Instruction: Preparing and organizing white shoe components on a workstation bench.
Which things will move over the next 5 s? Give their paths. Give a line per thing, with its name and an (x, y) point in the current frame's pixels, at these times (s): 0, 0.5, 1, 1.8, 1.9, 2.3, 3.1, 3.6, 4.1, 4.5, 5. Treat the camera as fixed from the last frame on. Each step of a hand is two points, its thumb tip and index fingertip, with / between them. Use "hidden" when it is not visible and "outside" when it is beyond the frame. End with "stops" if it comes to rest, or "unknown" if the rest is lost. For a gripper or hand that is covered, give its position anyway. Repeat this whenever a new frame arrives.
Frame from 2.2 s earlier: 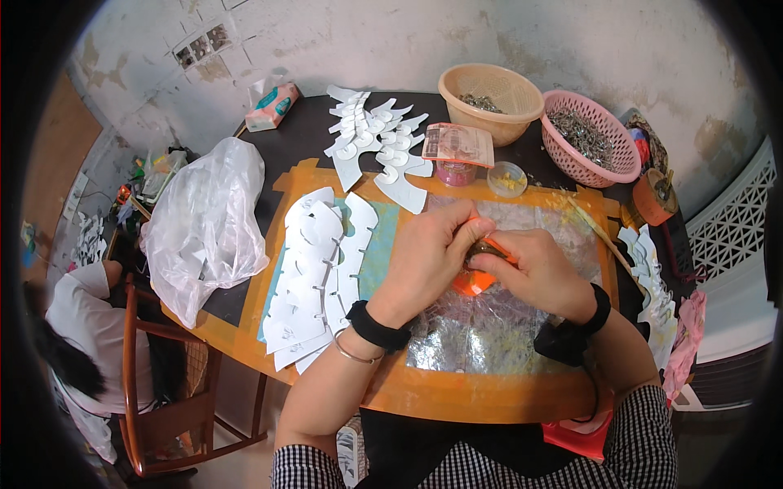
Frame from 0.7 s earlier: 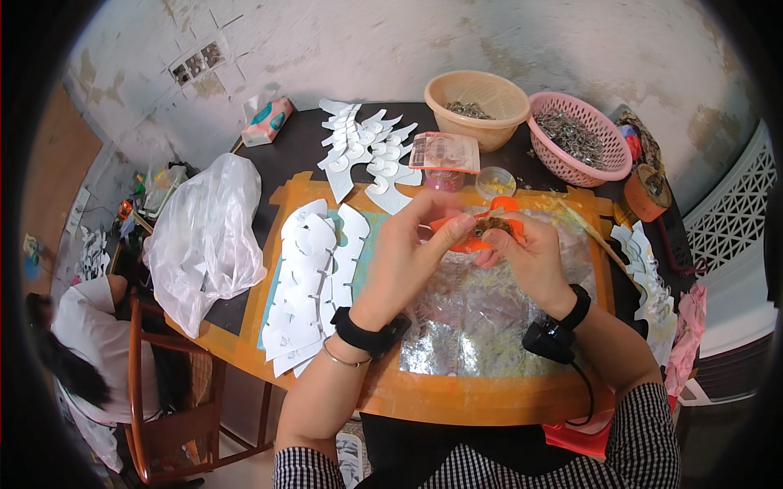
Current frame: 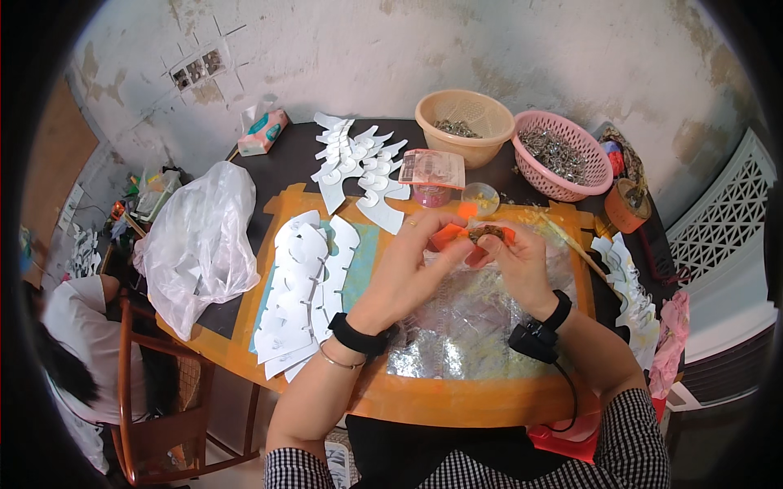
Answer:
orange snack packet: (471, 236) (464, 233) (475, 259) (496, 394) (496, 395) (500, 391) (458, 246) (455, 242) (464, 237) (457, 240) (459, 241)
left hand: (456, 241)/(458, 226) (458, 247)/(448, 226) (461, 269)/(463, 248) (509, 421)/(498, 419) (509, 421)/(498, 419) (511, 422)/(504, 421) (458, 258)/(445, 240) (455, 245)/(450, 230) (462, 253)/(456, 235) (451, 243)/(448, 229) (446, 251)/(446, 237)
right hand: (480, 242)/(471, 229) (475, 246)/(467, 227) (490, 266)/(484, 243) (519, 409)/(527, 401) (521, 410)/(530, 403) (530, 411)/(531, 403) (492, 267)/(487, 231) (483, 242)/(477, 241) (490, 232)/(485, 232) (484, 241)/(476, 233) (488, 245)/(473, 229)

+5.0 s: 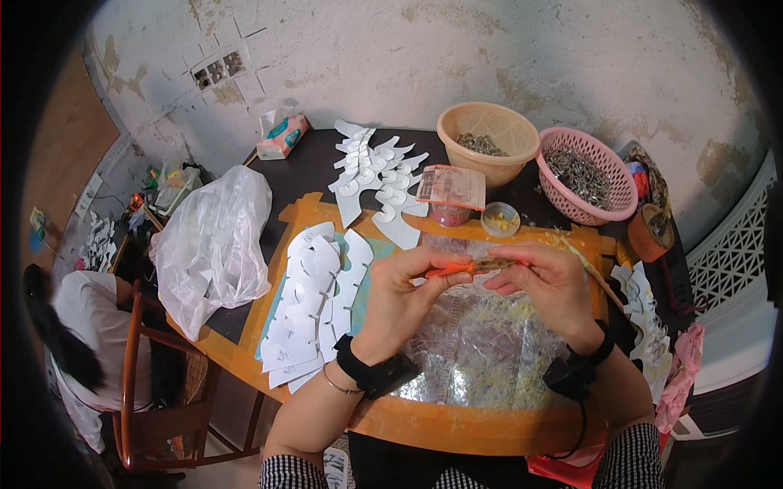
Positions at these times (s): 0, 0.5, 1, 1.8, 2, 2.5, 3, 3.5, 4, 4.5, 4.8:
left hand: (461, 276)/(461, 262) (460, 282)/(463, 262) (460, 275)/(459, 266) (467, 269)/(465, 257) (466, 270)/(465, 256) (467, 269)/(461, 257) (465, 278)/(465, 261) (468, 269)/(466, 256) (460, 256)/(460, 248) (467, 259)/(465, 258) (467, 260)/(466, 257)
right hand: (505, 273)/(491, 255) (508, 275)/(498, 249) (510, 269)/(497, 252) (505, 267)/(498, 266) (503, 267)/(497, 266) (500, 269)/(493, 262) (505, 271)/(496, 251) (503, 268)/(492, 265) (549, 220)/(547, 209) (545, 211)/(532, 180) (543, 207)/(534, 187)

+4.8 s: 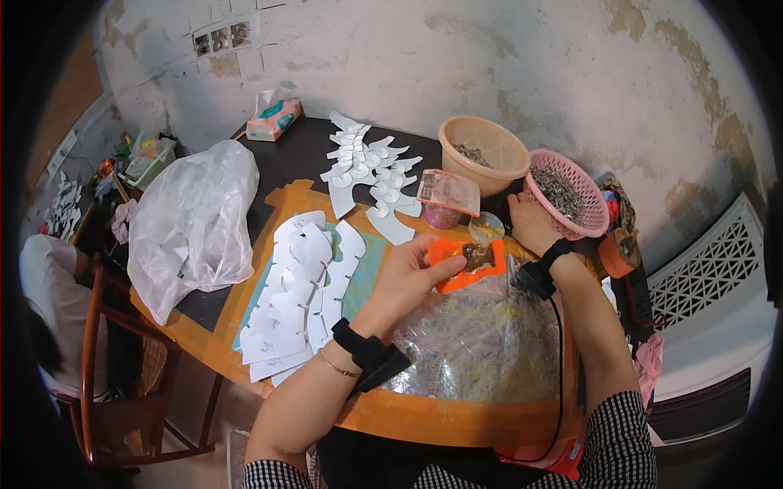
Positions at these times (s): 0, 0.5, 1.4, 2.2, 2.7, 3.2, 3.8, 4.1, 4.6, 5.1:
orange snack packet: (467, 260) (465, 260) (472, 261) outside outside (436, 470) (430, 466) (443, 443) (514, 385) (512, 333)
left hand: (462, 261)/(459, 258) (460, 260)/(457, 256) (467, 261)/(462, 255) outside outside (423, 483)/(412, 461) (424, 475)/(412, 459) (428, 450)/(422, 433) (503, 393)/(497, 377) (507, 334)/(505, 323)
right hand: (519, 221)/(513, 202) (538, 228)/(526, 203) (530, 224)/(528, 197) (539, 360)/(545, 308) (557, 426)/(583, 390) (563, 449)/(566, 445) (514, 388)/(512, 381) (507, 449)/(501, 443) (531, 406)/(533, 350) (514, 355)/(516, 333)

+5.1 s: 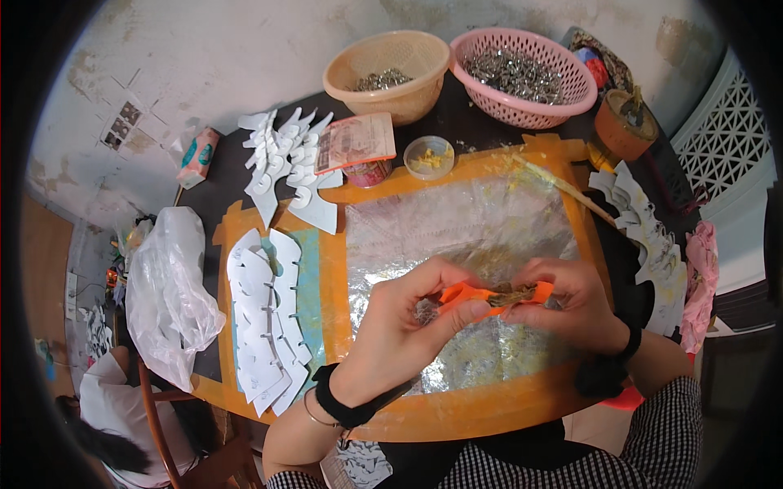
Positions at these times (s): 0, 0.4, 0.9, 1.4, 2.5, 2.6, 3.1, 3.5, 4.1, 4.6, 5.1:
orange snack packet: (497, 296) (493, 315) (487, 321) (487, 310) (483, 324) (483, 324) (487, 329) (487, 329) (485, 329) (497, 328) (516, 308)
left hand: (481, 308)/(476, 292) (477, 327)/(479, 306) (466, 323)/(477, 301) (475, 329)/(475, 302) (476, 344)/(466, 319) (476, 343)/(467, 318) (479, 344)/(470, 320) (480, 347)/(472, 321) (479, 349)/(473, 324) (488, 345)/(483, 318) (498, 340)/(479, 318)
right hand: (514, 317)/(509, 287) (511, 336)/(505, 308) (518, 325)/(512, 305) (510, 324)/(506, 301) (504, 339)/(502, 316) (504, 339)/(502, 316) (505, 341)/(504, 319) (507, 341)/(505, 321) (507, 344)/(509, 324) (516, 343)/(507, 323) (531, 322)/(529, 306)

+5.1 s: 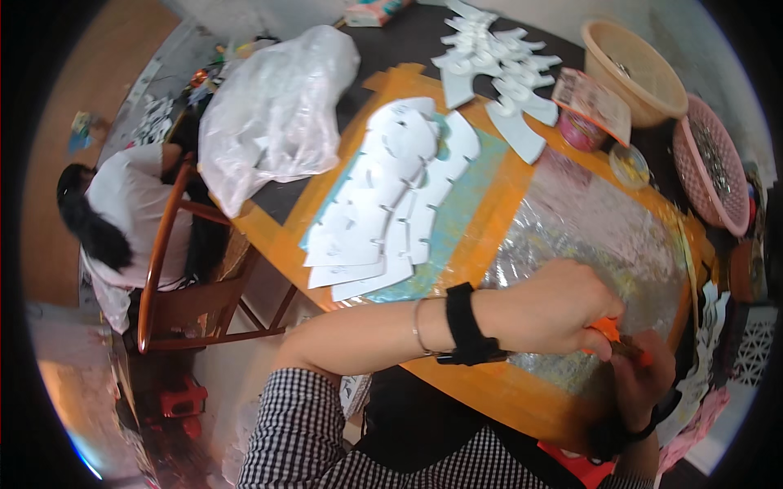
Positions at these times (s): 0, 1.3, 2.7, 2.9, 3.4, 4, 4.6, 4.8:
orange snack packet: (618, 339) (622, 322) (618, 323) (620, 316) (619, 317) (621, 339) (581, 414) (582, 416)
left hand: (598, 355)/(594, 327) (602, 354)/(602, 327) (615, 350)/(608, 326) (616, 349)/(612, 327) (618, 352)/(612, 326) (602, 361)/(601, 337) (579, 431)/(585, 420) (569, 422)/(605, 423)
right hand: (609, 357)/(621, 344) (629, 337)/(630, 331) (626, 341)/(622, 335) (631, 337)/(626, 336) (631, 339)/(628, 329) (625, 340)/(634, 331) (596, 434)/(615, 418) (603, 436)/(604, 440)

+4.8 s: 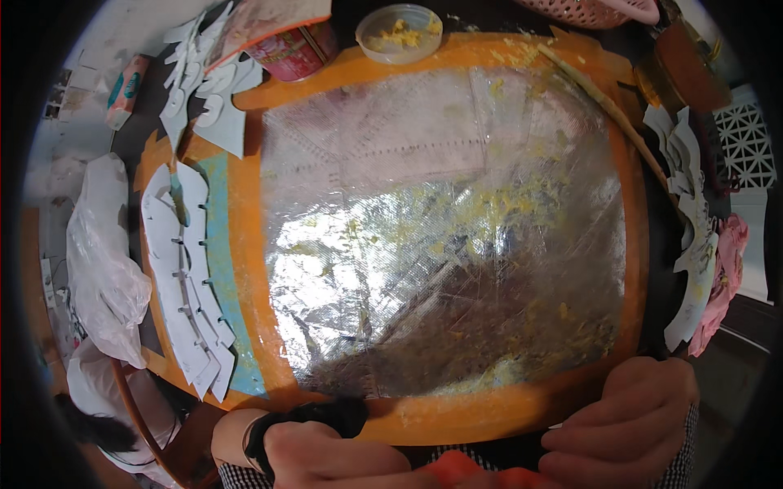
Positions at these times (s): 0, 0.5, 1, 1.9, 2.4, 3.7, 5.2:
orange snack packet: (483, 473) (456, 467) (489, 425) (464, 313) (470, 315) (471, 320) outside
left hand: (459, 488)/outside outside (481, 420)/(472, 393) (463, 337)/(441, 324) (473, 345)/(451, 322) (470, 344)/(447, 320) outside
right hand: (538, 481)/(541, 488) outside (512, 405)/(511, 379) (513, 333)/(537, 310) (511, 336)/(548, 323) (508, 335)/(525, 310) outside

